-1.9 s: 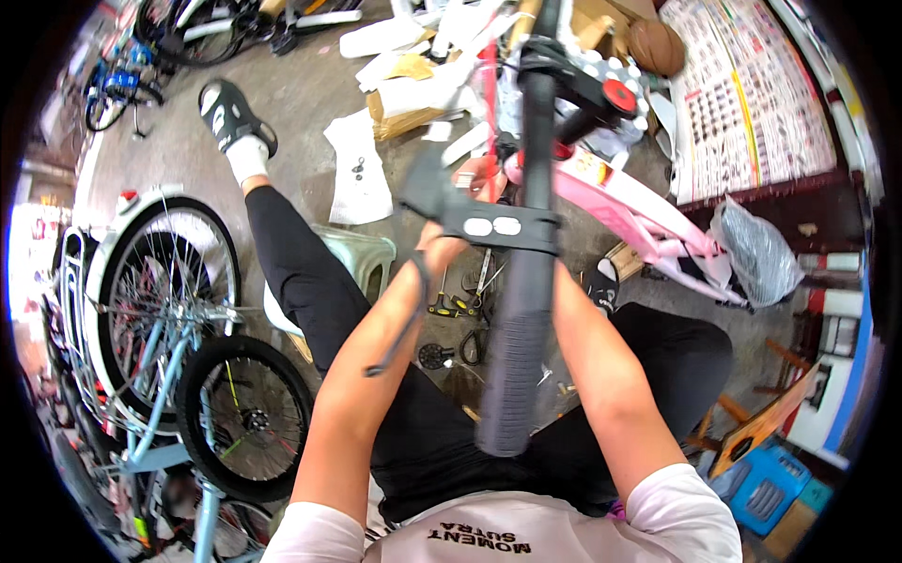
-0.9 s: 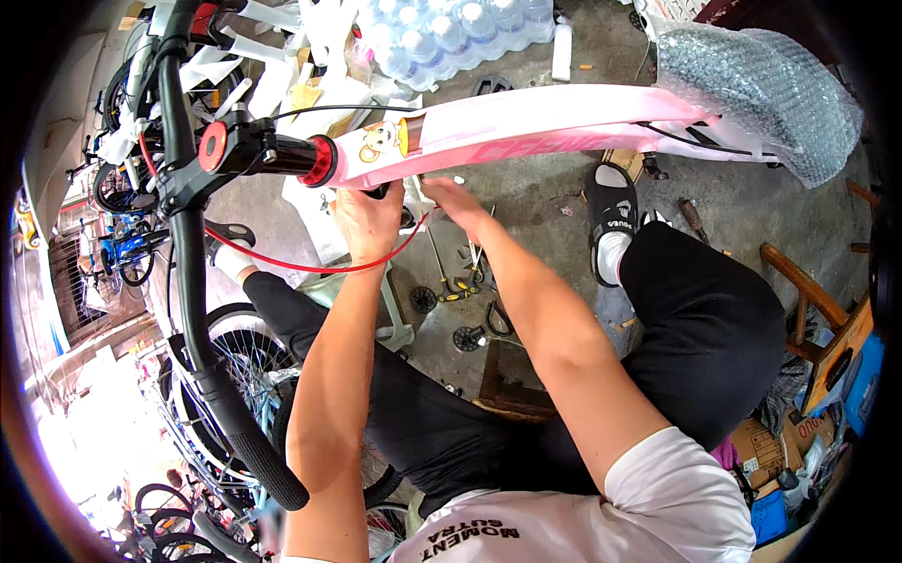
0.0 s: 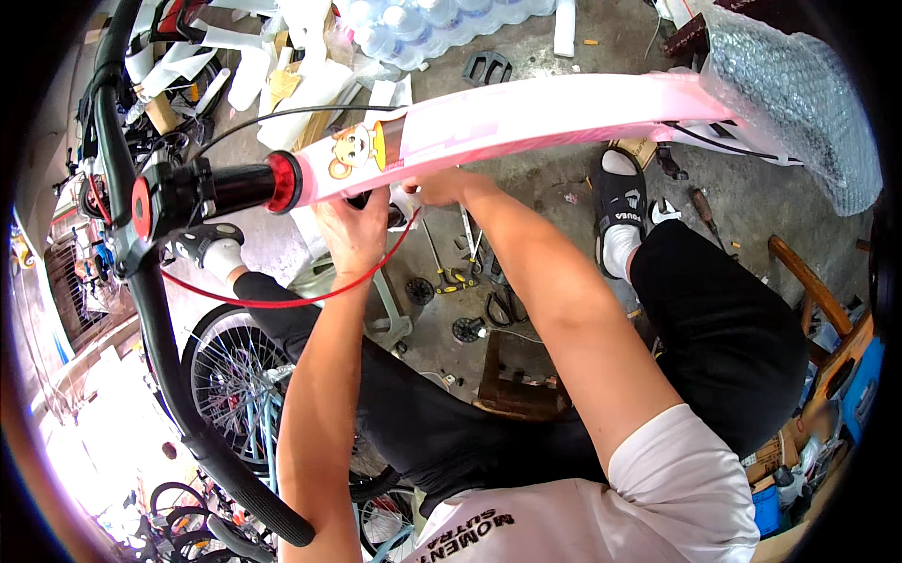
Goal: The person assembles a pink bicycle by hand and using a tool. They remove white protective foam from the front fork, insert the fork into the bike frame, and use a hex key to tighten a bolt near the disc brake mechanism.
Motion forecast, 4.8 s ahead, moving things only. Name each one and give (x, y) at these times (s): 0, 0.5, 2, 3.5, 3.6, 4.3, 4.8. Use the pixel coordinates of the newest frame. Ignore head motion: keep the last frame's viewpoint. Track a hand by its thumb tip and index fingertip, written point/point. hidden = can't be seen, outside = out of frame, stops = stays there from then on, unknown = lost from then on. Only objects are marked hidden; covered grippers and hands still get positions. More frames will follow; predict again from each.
pink bicycle frame with fork and handlebar: (409, 141) (413, 136) (418, 134) (517, 135) (515, 133) (336, 166) (351, 136)
left hand: (382, 179)/(362, 157) (393, 170)/(365, 151) (391, 160)/(359, 150) (393, 163)/(364, 152) (394, 164)/(365, 153) (385, 163)/(357, 151) (387, 162)/(361, 145)
right hand: (420, 189)/(405, 189) (422, 174)/(419, 167) (423, 216)/(431, 217) (431, 202)/(447, 203) (431, 202)/(448, 204) (427, 200)/(447, 200) (426, 200)/(436, 204)

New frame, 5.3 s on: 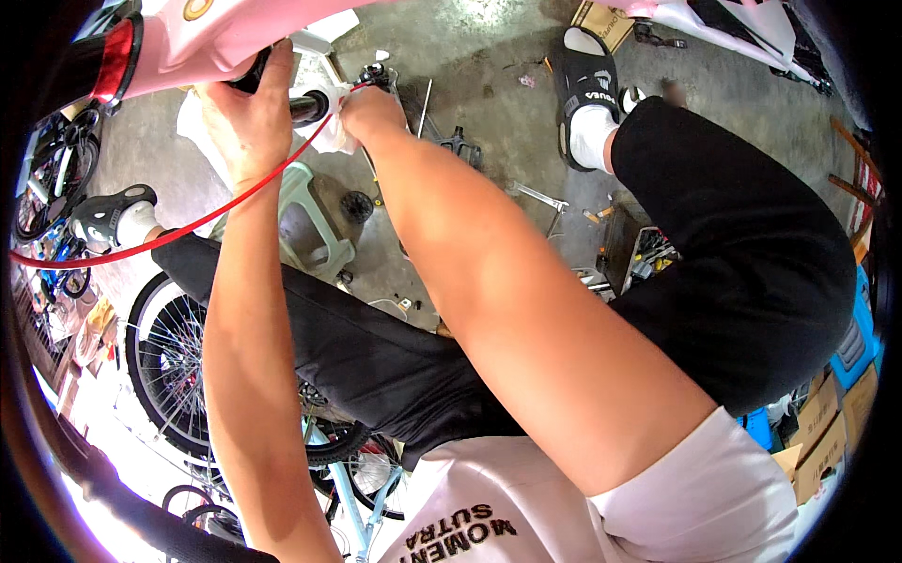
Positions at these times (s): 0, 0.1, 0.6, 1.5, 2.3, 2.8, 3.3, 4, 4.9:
pink bicycle frame with fork and handlebar: (233, 28) (232, 32) (177, 70) (189, 67) (186, 68) (196, 58) (194, 64) (180, 80) outside
right hand: (349, 111)/(357, 117) (357, 111)/(361, 119) (357, 131)/(348, 144) (370, 106)/(371, 102) (383, 127)/(381, 137) (331, 92)/(319, 85) (342, 87)/(336, 79) (327, 30)/(320, 36) (361, 97)/(332, 90)

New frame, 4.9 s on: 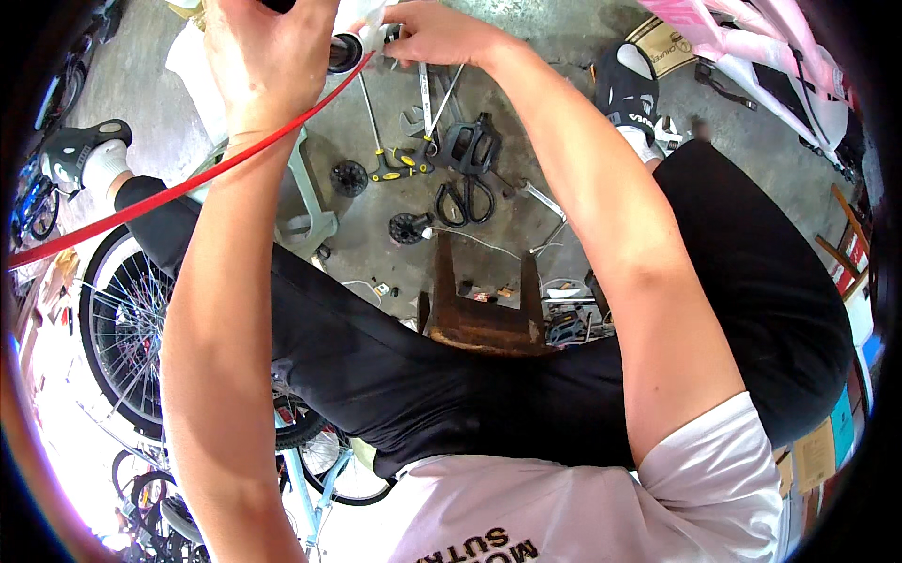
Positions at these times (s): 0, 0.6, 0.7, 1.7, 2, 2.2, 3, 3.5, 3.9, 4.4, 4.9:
pink bicycle frame with fork and handlebar: (691, 21) outside outside outside outside outside outside hidden outside outside outside
white foam fork wrap: (359, 17) outside outside outside outside outside (379, 4) outside (346, 8) outside outside
left hand: outside outside outside outside outside outside (376, 58)/(362, 59) (397, 17)/(393, 12) (329, 17)/(329, 23) outside/(288, 23) (322, 5)/(338, 6)
right hand: (392, 58)/(359, 42) (396, 32)/(389, 28) (393, 26)/(390, 25) (397, 63)/(408, 75) (400, 74)/(404, 83) (398, 88)/(413, 89) unknown

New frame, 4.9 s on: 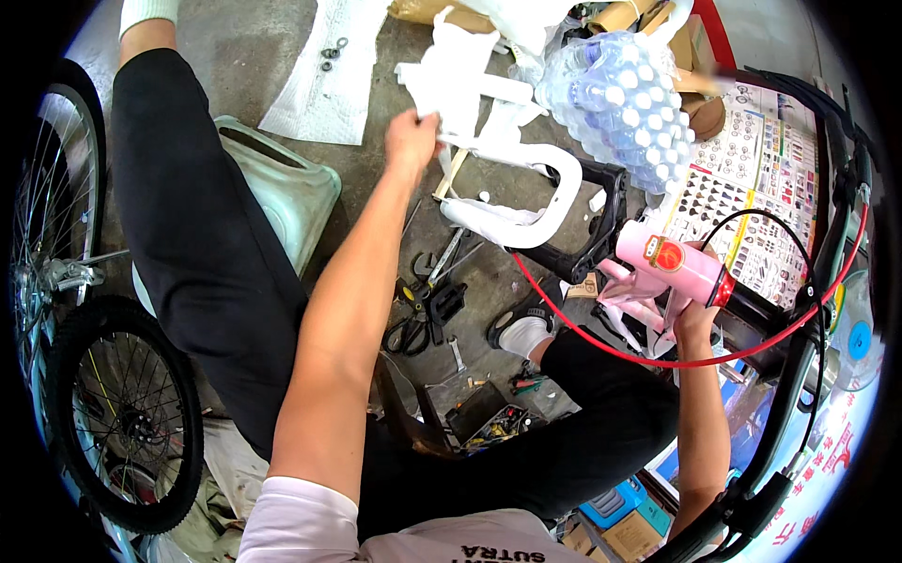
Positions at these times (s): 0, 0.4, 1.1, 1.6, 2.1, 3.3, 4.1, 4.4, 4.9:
pink bicycle frame with fork and handlebar: (665, 270) (664, 271) (648, 227) (647, 222) (648, 222) (650, 242) (683, 233) (691, 221) (686, 203)
silver combination wrench: (447, 253) (447, 253) (447, 253) (447, 253) (450, 265) hidden (435, 150) (443, 140) (463, 159)
narrow white foam strip: (458, 141) (455, 120) (421, 168) stops
left hand: (438, 115)/(439, 124) (431, 141)/(428, 131) (421, 292)/(404, 284) (417, 291)/(404, 289) (431, 295)/(421, 290) (421, 274)/(416, 268) (409, 153)/(394, 144) (399, 149)/(385, 141) (438, 188)/(429, 188)
right hand: (702, 258)/(686, 250) (684, 259)/(685, 247) (684, 241)/(678, 224) (692, 226)/(685, 208) (682, 230)/(685, 214) (581, 311)/(574, 294) (602, 205)/(603, 210) (614, 201)/(610, 201) (594, 182)/(593, 186)

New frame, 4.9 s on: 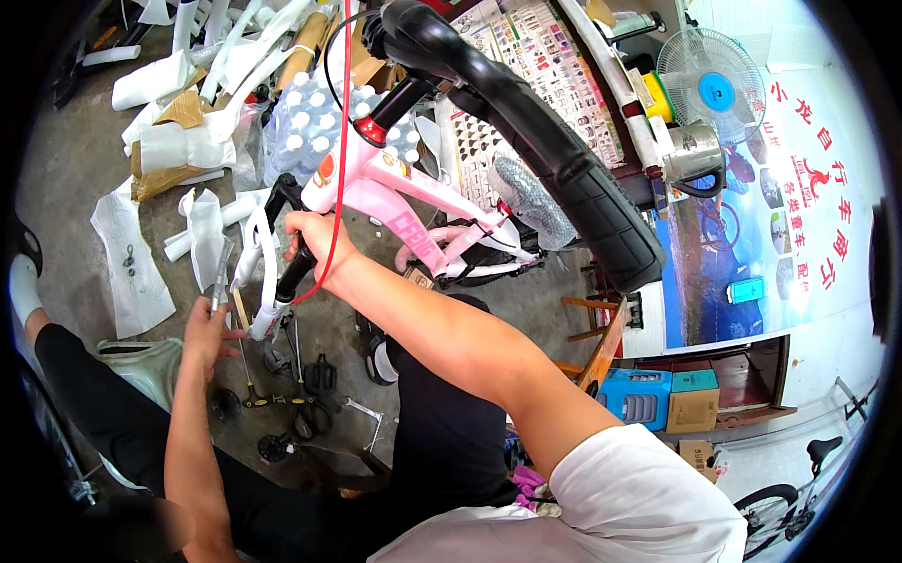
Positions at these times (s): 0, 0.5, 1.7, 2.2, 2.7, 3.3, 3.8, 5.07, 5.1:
pink bicycle frame with fork and handlebar: (359, 172) (356, 170) (565, 244) (570, 247) (570, 245) (571, 241) (570, 242) (583, 252) (583, 253)
silver combination wrench: (221, 276) (240, 281) (285, 296) (299, 323) (289, 311) (283, 305) (271, 285) (212, 306) (212, 306)
left hand: (223, 305)/(222, 308) (251, 309)/(254, 307) (242, 311)/(238, 306) (275, 330)/(254, 333) (256, 312)/(246, 309) (253, 296)/(239, 299) (238, 286)/(221, 296) (294, 319)/(286, 292) (306, 320)/(299, 290)
right hand: (285, 225)/(289, 226) (284, 216)/(283, 220) (482, 259)/(470, 246) (482, 256)/(468, 243) (482, 254)/(470, 242) (482, 253)/(469, 238) (482, 254)/(469, 242) (497, 265)/(476, 246) (497, 266)/(477, 247)

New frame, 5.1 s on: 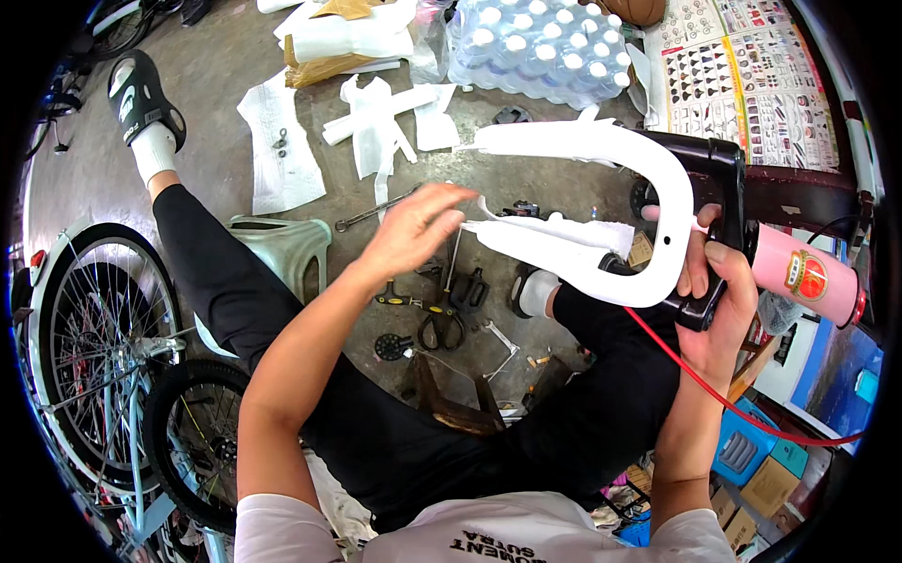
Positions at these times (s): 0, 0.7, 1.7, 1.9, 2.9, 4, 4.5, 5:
pink bicycle frame with fork and handlebar: (801, 274) (803, 287) (802, 299) (801, 300) (803, 294) (842, 281) (841, 168) (848, 215)
left hand: (471, 233)/(472, 197) (487, 270)/(508, 224) (494, 274)/(515, 224) (493, 278)/(519, 222) (502, 269)/(505, 224) (561, 391)/(568, 388) (568, 397)/(563, 398) (647, 428)/(640, 344)
right hand: (714, 247)/(696, 211) (717, 267)/(700, 226) (718, 278)/(700, 239) (718, 279)/(701, 239) (727, 269)/(705, 233) (730, 319)/(744, 229) (740, 280)/(735, 191) (742, 102)/(725, 80)

